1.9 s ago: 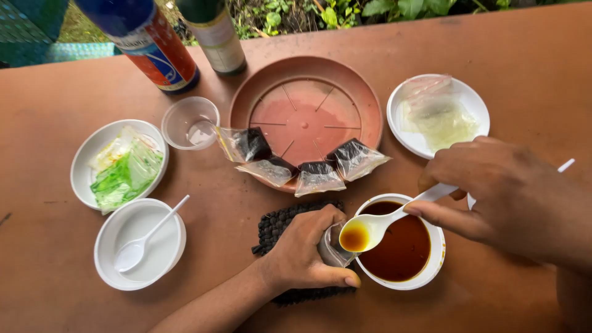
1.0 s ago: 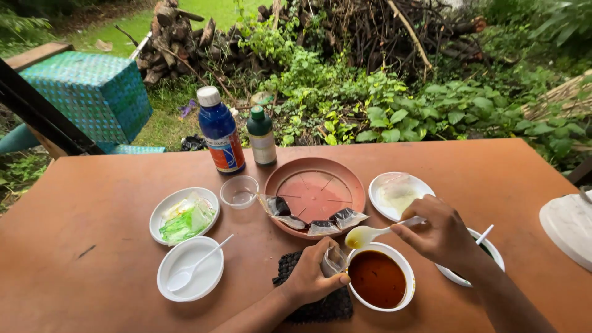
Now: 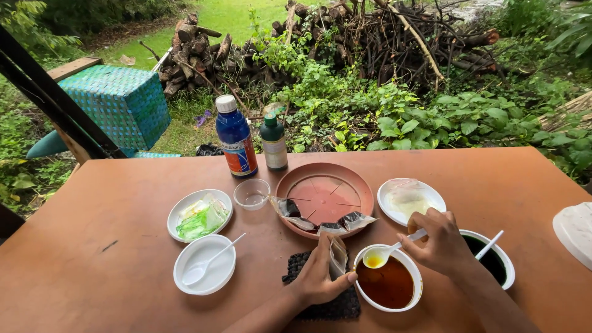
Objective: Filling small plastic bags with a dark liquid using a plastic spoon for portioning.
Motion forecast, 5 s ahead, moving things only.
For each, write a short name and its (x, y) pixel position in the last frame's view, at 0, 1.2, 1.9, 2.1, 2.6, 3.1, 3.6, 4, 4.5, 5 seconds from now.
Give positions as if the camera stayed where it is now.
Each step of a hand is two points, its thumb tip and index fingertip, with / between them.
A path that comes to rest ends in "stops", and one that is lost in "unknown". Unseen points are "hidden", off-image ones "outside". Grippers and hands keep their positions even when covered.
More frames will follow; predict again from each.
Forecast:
small clear zip bag: (337, 257) (344, 264) stops
right hand: (402, 239)/(418, 238) (400, 247)/(413, 243) (405, 249)/(418, 244) (403, 249)/(415, 244) (401, 250)/(413, 247) stops

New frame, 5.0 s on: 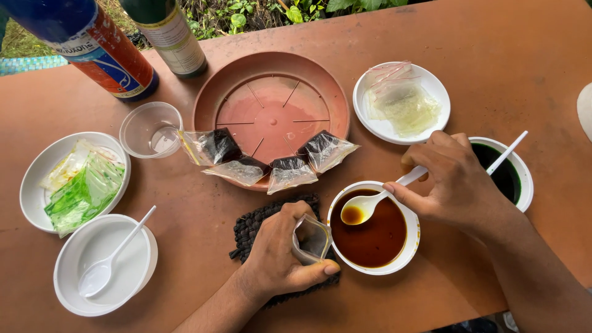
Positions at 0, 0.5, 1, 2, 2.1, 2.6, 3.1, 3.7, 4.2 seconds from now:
white plastic spoon stained yellow: (380, 196) (387, 191) (381, 195) (378, 194) (386, 182) (377, 195) (386, 194) (387, 206) (385, 212)
right hand: (387, 188)/(413, 178) (398, 178)/(424, 172) (395, 179)/(424, 168) (395, 181)/(426, 166) (405, 162)/(422, 161) (387, 184)/(412, 181) (397, 178)/(423, 178) (395, 185)/(416, 184) (390, 192)/(411, 191)

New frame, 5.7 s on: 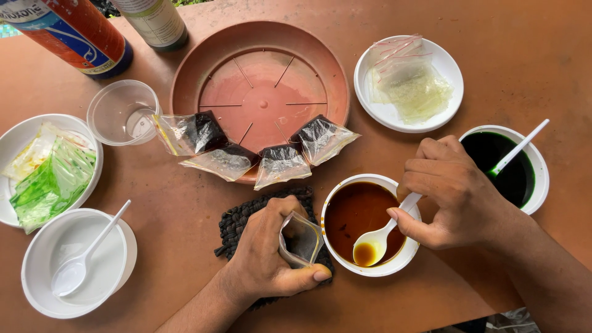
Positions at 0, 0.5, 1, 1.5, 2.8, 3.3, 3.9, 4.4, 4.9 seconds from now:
white plastic spoon stained yellow: (386, 229) (395, 207) (373, 196) (323, 256) (381, 188) (387, 190) (388, 202) (389, 204) (392, 191)
left hand: (326, 275)/(305, 220) (328, 274)/(302, 219) (331, 275)/(301, 222) (332, 275)/(303, 223) (325, 285)/(300, 227) (328, 287)/(301, 229) (326, 286)/(302, 214) (325, 280)/(299, 219) (330, 269)/(301, 223)
right hand: (390, 208)/(410, 204) (406, 181)/(430, 181) (385, 164)/(418, 161) (338, 245)/(385, 235) (392, 177)/(420, 173) (401, 174)/(429, 170) (397, 182)/(422, 177) (396, 184)/(422, 180) (405, 167)/(431, 168)

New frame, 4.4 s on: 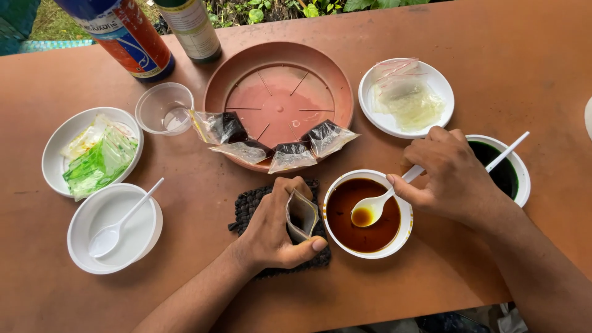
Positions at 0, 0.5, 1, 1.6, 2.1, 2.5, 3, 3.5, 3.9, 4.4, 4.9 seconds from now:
white plastic spoon stained yellow: (385, 197) (386, 182) (355, 179) (334, 201) (367, 192) (378, 200) (376, 198) (379, 215) (382, 211) (387, 196) (359, 176)
right hand: (391, 179)/(414, 176) (397, 160)/(419, 162) (369, 155)/(398, 154) (349, 166)/(392, 186) (385, 167)/(411, 174) (381, 182)/(407, 181) (379, 184)/(406, 181) (378, 199)/(399, 191) (383, 193)/(408, 189) (392, 171)/(418, 173) (368, 144)/(397, 144)

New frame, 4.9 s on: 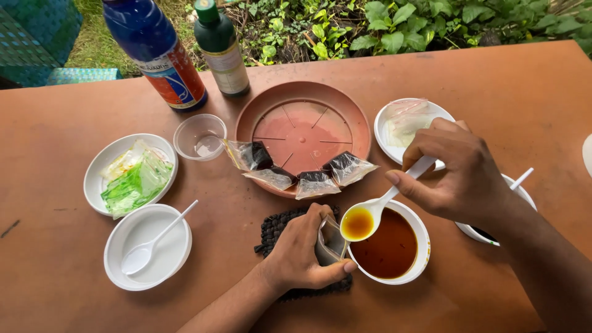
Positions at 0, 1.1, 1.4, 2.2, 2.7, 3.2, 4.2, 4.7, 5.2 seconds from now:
white plastic spoon stained yellow: (382, 202) (364, 213) (353, 224) (406, 220) (408, 221) (407, 221) (410, 219) (379, 205) (374, 223)
right hand: (390, 173)/(417, 174) (375, 192)/(408, 202) (364, 214)/(400, 224) (406, 194)/(436, 204) (399, 204)/(436, 207) (398, 204)/(436, 206) (407, 195)/(440, 200) (384, 171)/(422, 182) (377, 200)/(413, 205)

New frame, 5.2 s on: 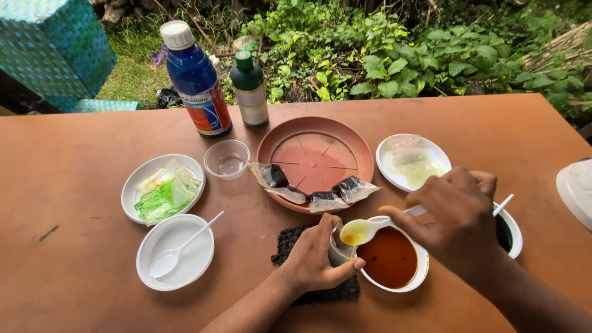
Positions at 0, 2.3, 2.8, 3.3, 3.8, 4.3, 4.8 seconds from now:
white plastic spoon stained yellow: (381, 222) (399, 238) (399, 238) (399, 238) (393, 240) (391, 242) (400, 245)

